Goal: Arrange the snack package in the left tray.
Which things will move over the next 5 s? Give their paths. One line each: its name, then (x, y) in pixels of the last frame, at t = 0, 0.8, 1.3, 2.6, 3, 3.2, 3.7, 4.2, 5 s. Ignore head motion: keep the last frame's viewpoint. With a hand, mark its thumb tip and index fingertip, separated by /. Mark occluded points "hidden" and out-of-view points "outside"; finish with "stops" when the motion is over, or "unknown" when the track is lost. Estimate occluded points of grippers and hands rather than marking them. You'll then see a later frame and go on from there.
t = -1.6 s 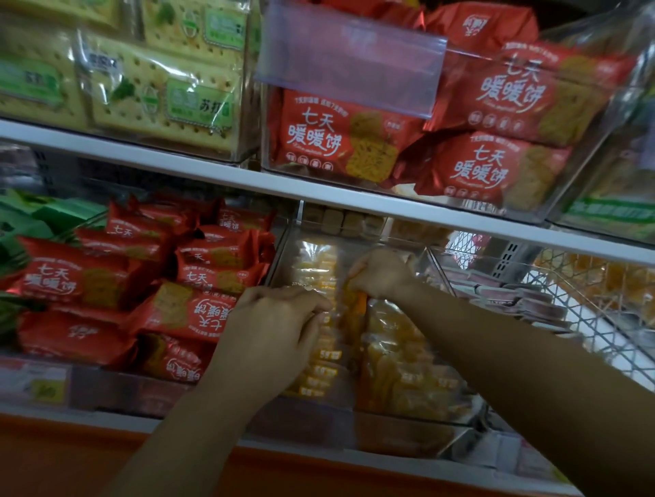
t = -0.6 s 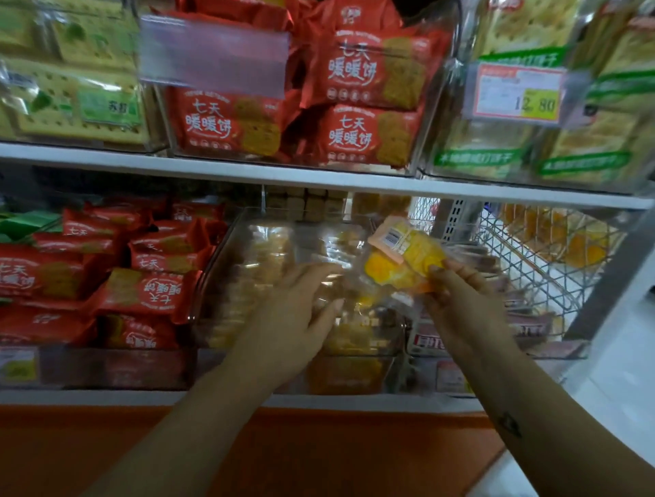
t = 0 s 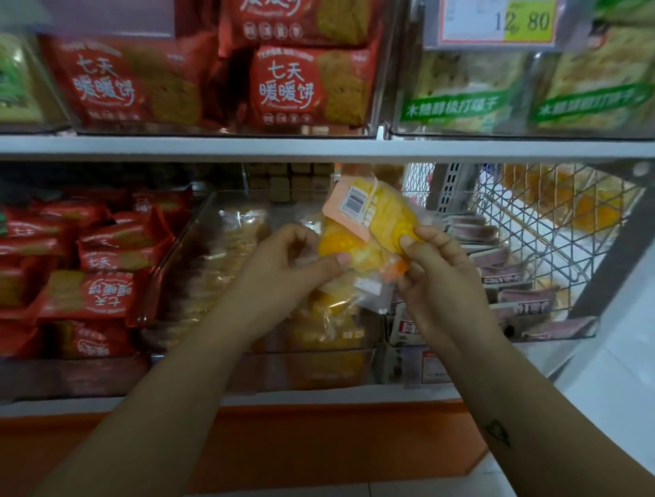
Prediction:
yellow snack packet with orange end: (375, 215) (336, 221) (324, 229) (302, 291) hidden hidden hidden hidden hidden
yellow snack packet with orange end: (350, 258) (195, 242) stops
left hand: (349, 259)/(326, 253) (183, 245)/(180, 220) (263, 234)/(245, 180) (331, 279)/(293, 250) (337, 284)/(288, 256) (332, 284)/(283, 258) (326, 272)/(281, 255) (339, 272)/(291, 247) (344, 277)/(313, 261)
right hand: (398, 238)/(415, 231) (369, 231)/(363, 217) (372, 232)/(361, 270) (311, 331)/(316, 317) (327, 241)/(317, 227) (310, 246)/(304, 242) (300, 241)/(304, 245) (310, 247)/(300, 251) (336, 251)/(323, 260)

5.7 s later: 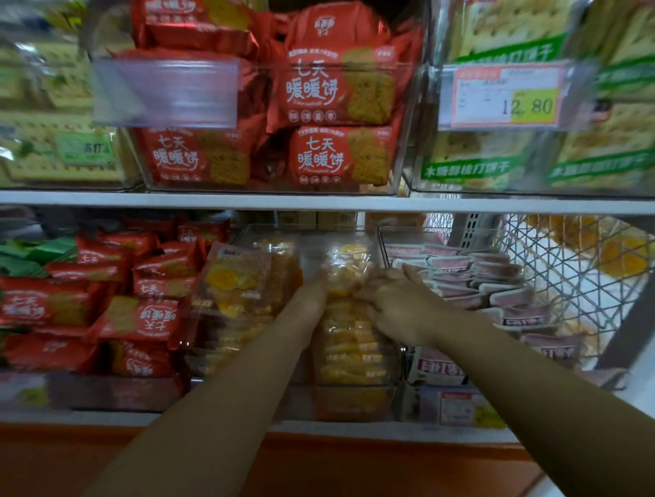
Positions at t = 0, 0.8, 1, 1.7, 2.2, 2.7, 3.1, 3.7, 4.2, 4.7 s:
yellow snack packet with orange end: (232, 277) (232, 277) (232, 277) (232, 277) (232, 277) (232, 277) (241, 278) (259, 264) (359, 315) (356, 366)
left hand: (335, 256)/(340, 284) (339, 273)/(350, 291) (332, 254)/(348, 270) (349, 265)/(356, 283) (378, 273)/(351, 258) (370, 365)/(364, 288) (223, 306)/(216, 264) (233, 287)/(226, 249) (314, 326)/(325, 292) (319, 335)/(331, 298)
right hand: (357, 302)/(346, 291) (367, 313)/(364, 278) (367, 319)/(366, 280) (370, 317)/(364, 292) (367, 330)/(360, 298) (372, 366)/(359, 311) (244, 312)/(235, 264) (282, 243)/(260, 243) (368, 318)/(375, 312) (362, 375)/(354, 355)

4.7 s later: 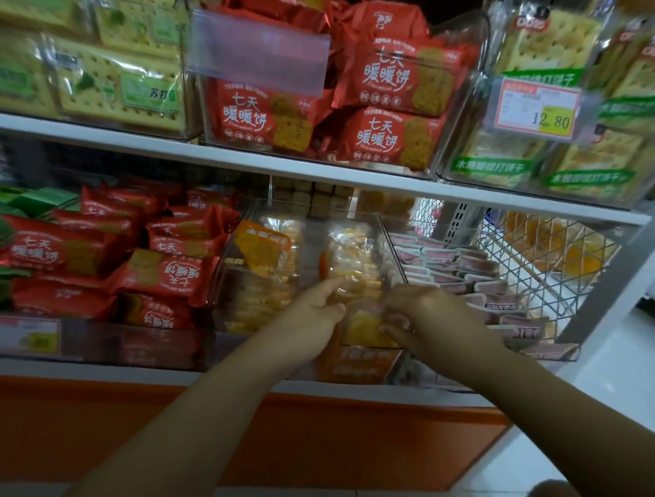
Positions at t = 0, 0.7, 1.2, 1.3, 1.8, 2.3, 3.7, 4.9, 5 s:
yellow snack packet with orange end: (365, 333) (358, 342) (356, 347) (356, 345) (352, 364) stops
yellow snack packet with orange end: (262, 251) (262, 251) (262, 251) (262, 251) (256, 248) (286, 231) (271, 314) (362, 334) (361, 336)
left hand: (344, 300)/(352, 269) (340, 304)/(349, 272) (340, 305)/(349, 273) (342, 306)/(351, 273) (250, 271)/(246, 234) (216, 230)/(210, 182) (239, 305)/(246, 309) (340, 323)/(346, 318) (340, 324)/(347, 319)
right hand: (380, 335)/(375, 318) (372, 324)/(353, 320) (363, 332)/(348, 331) (355, 315)/(345, 305) (266, 256)/(274, 237) (309, 241)/(312, 208) (264, 310)/(264, 293) (376, 323)/(360, 296) (386, 327)/(363, 303)

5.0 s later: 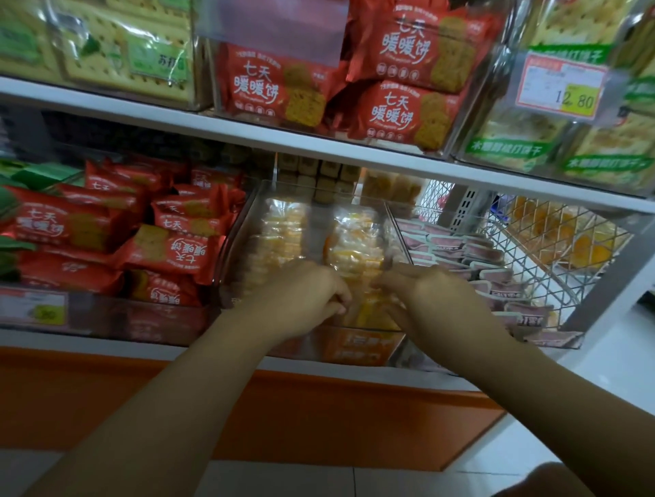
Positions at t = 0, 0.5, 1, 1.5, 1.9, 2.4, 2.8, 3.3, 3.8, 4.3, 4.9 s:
yellow snack packet with orange end: (366, 318) (360, 330) (367, 325) stops
left hand: (346, 305)/(352, 301) (345, 303)/(356, 301) (377, 264)/(354, 246) (393, 269)/(358, 246) (394, 264)/(320, 226) (387, 256)/(320, 226) (401, 266)/(335, 239) (390, 264)/(331, 241) (385, 240)/(351, 209) (391, 255)/(361, 220) (379, 225)/(342, 202)
right hand: (392, 309)/(369, 285) (402, 357)/(360, 321) (399, 277)/(394, 253) (400, 298)/(396, 284) (407, 294)/(395, 265) (399, 317)/(403, 246) (400, 320)/(401, 247) (399, 317)/(401, 248) (399, 245)/(395, 217) (398, 245)/(394, 217) (395, 242)/(393, 211)

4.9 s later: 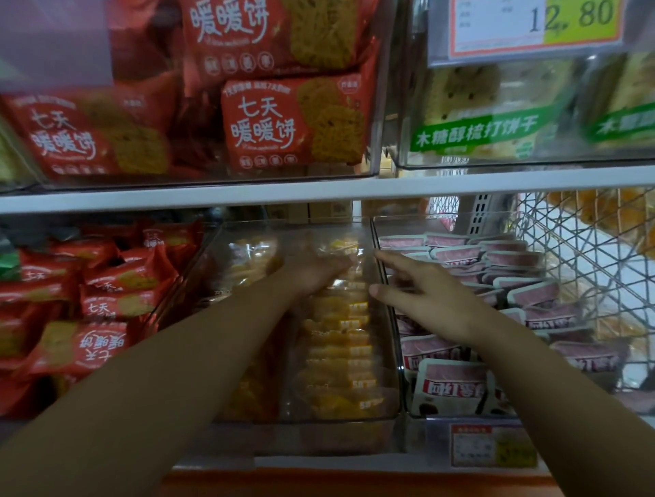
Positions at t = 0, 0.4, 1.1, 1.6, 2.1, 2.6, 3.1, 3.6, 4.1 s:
left hand: (359, 254)/(316, 230) (357, 258)/(321, 231) (314, 249)/(308, 212) (210, 332)/(226, 310) (312, 281)/(320, 281) (305, 292)/(308, 296) (312, 295)/(316, 298) (330, 286)/(319, 310) (323, 293)/(325, 290)
right hand: (365, 284)/(364, 239) (365, 284)/(364, 238) (363, 286)/(359, 240) (298, 301)/(300, 307) (360, 295)/(346, 283) (369, 296)/(350, 290) (364, 294)/(344, 297) (365, 297)/(349, 294) (358, 302)/(346, 293)

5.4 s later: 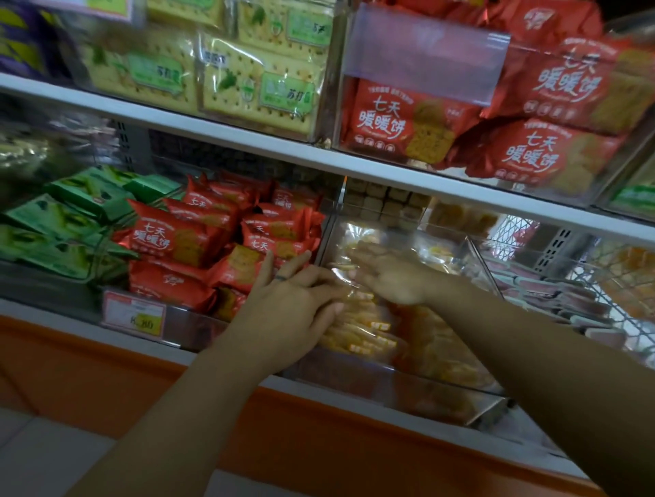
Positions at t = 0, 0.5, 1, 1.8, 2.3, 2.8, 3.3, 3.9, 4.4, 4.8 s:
left hand: (343, 304)/(348, 296) (341, 299)/(346, 295) (357, 307)/(352, 291) (353, 344)/(354, 333) (332, 340)/(338, 321) (328, 343)/(328, 320) (325, 338)/(330, 319) (345, 341)/(345, 316) (344, 336)/(339, 312) (333, 318)/(329, 310)
right hand: (347, 271)/(343, 245) (351, 243)/(348, 229) (378, 300)/(363, 270) (380, 345)/(381, 340) (379, 335)/(367, 344) (337, 331)/(349, 348) (355, 332)/(352, 333) (394, 312)/(386, 300) (379, 326)/(385, 315) (363, 319)/(356, 320)

